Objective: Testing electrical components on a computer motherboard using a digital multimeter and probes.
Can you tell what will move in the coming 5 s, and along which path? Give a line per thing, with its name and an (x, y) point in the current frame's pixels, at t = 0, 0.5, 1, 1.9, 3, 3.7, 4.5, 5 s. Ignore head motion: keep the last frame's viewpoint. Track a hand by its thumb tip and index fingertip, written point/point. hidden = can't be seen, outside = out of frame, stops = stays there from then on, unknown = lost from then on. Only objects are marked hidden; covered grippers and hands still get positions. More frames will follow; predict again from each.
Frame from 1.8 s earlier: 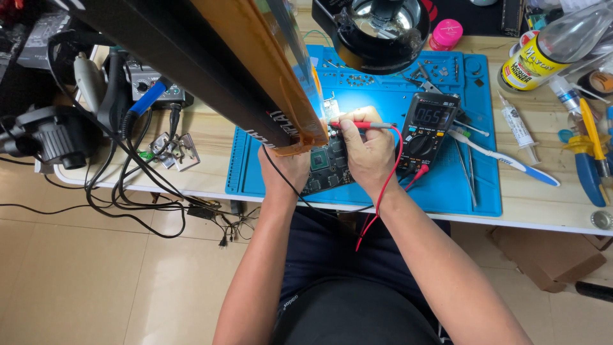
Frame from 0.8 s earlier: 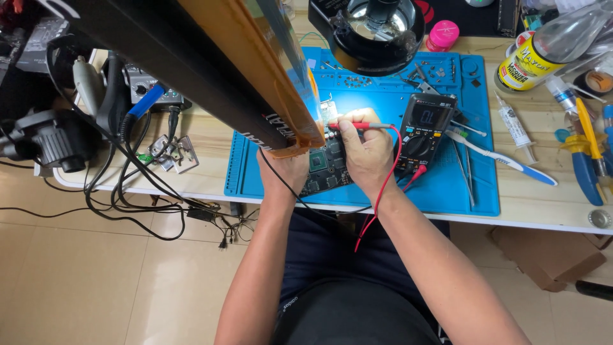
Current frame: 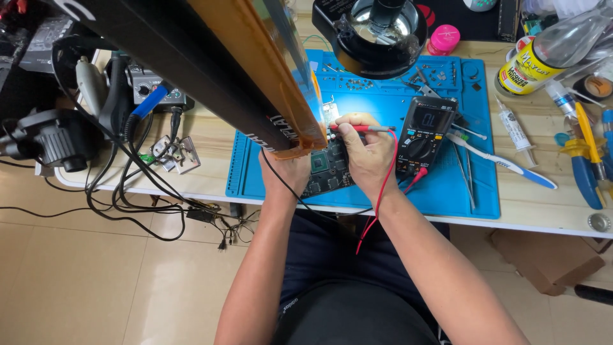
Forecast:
black multimeter probe with lead: (264, 152) (264, 153) (264, 152) (266, 155) (259, 155) (276, 165) (287, 164) (292, 163)
left hand: (304, 140)/(300, 130) (306, 139)/(301, 128) (306, 139)/(301, 128) (301, 138)/(299, 140) (276, 143)/(284, 132) (294, 143)/(291, 134) (309, 136)/(302, 130) (317, 139)/(308, 134)

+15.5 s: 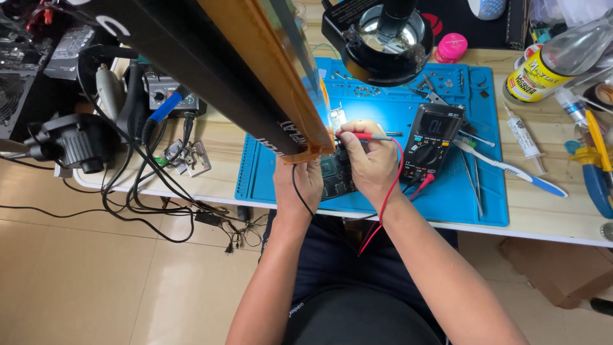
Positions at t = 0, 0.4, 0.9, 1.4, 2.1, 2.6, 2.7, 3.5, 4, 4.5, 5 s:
left hand: (310, 145)/(305, 131) (311, 145)/(307, 133) (315, 147)/(310, 136) (313, 145)/(311, 135) (313, 142)/(313, 134) (316, 142)/(314, 134) (317, 141)/(314, 133) (321, 140)/(317, 131) stops

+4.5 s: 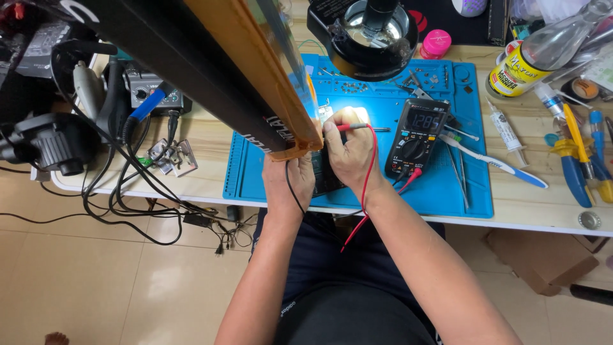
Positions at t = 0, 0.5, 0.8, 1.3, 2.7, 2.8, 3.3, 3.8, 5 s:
left hand: (309, 140)/(302, 129) (312, 139)/(306, 131) (310, 140)/(304, 132) (297, 141)/(299, 131) (297, 144)/(287, 124) (298, 145)/(288, 125) (300, 145)/(289, 126) (301, 146)/(289, 127) (301, 147)/(293, 130)

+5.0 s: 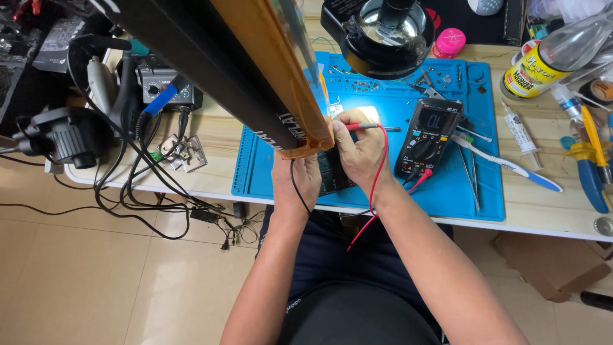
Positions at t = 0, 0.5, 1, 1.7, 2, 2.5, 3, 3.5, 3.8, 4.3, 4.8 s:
red multimeter probe: (352, 127) (354, 128) (353, 127) (355, 123) (363, 115) (354, 116) stops
right hand: (334, 120)/(331, 129) (335, 119)/(331, 130) (334, 120)/(330, 130) (335, 120)/(334, 115) (340, 118)/(349, 107) (336, 120)/(338, 117) (336, 117)/(337, 117) (336, 117)/(336, 119) stops

